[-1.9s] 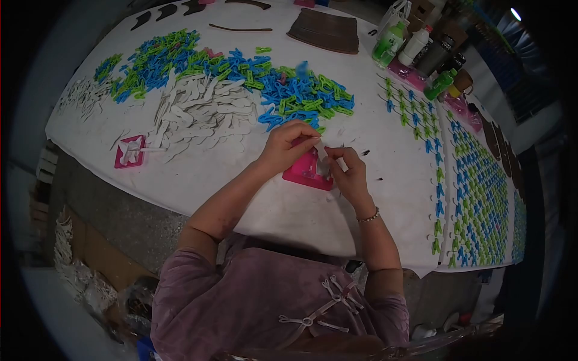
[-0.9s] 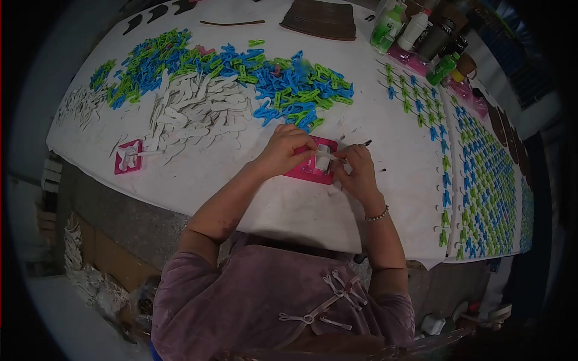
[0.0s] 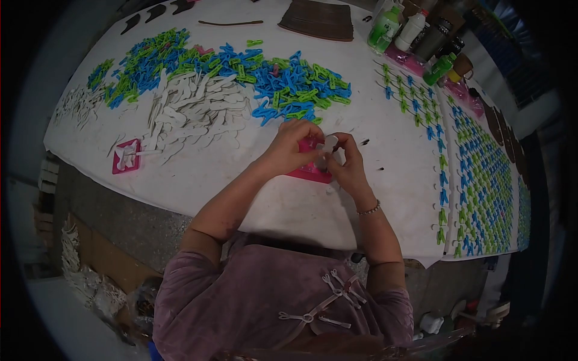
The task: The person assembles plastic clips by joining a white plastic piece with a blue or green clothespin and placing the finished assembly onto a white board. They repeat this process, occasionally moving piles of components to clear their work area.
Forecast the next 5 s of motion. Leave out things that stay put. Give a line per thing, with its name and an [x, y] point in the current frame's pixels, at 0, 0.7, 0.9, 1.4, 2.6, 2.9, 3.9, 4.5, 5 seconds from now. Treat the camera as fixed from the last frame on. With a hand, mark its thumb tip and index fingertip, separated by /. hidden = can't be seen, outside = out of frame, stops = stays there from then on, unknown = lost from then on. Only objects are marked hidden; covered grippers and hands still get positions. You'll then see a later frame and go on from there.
flat white plastic piece: [329, 146] [324, 153] [325, 154] [339, 152] [303, 127] [303, 127] [315, 136] [424, 144] [426, 143]
green clothespin: [340, 100] [340, 100] [340, 100] [340, 100] [351, 119] [344, 126] [332, 133] [431, 152] [433, 150]
right hand: [326, 156]/[329, 140] [336, 161]/[336, 148] [337, 162]/[337, 149] [356, 156]/[353, 141] [351, 112]/[357, 107] [348, 135]/[353, 122] [341, 143]/[344, 135] [433, 154]/[429, 152] [435, 153]/[433, 151]

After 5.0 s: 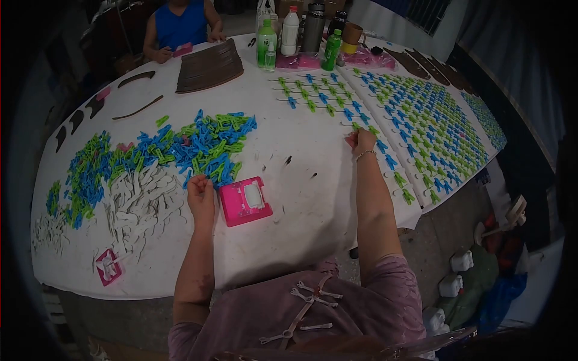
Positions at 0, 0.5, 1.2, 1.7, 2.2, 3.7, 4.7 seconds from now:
left hand: [209, 181]/[205, 176] [210, 182]/[205, 176] [211, 182]/[206, 178] [205, 186]/[201, 185] [206, 186]/[202, 185] [183, 181]/[177, 176] [173, 199]/[173, 187]
right hand: [360, 129]/[357, 129] [355, 128]/[351, 132] [316, 144]/[316, 145] [315, 144]/[314, 144] [314, 145]/[315, 146] [314, 144]/[314, 146] [316, 139]/[316, 141]

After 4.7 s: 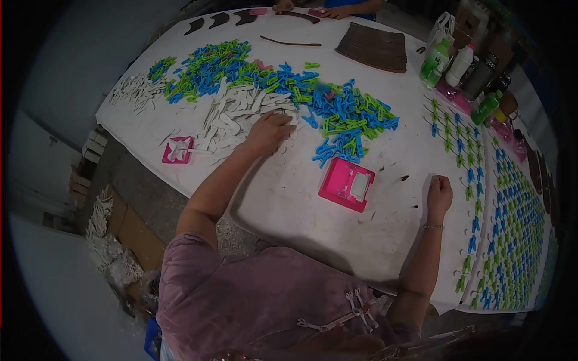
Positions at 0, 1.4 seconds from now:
left hand: [285, 137]/[293, 127] [328, 140]/[330, 137]
right hand: [436, 177]/[434, 179] [353, 211]/[378, 167]

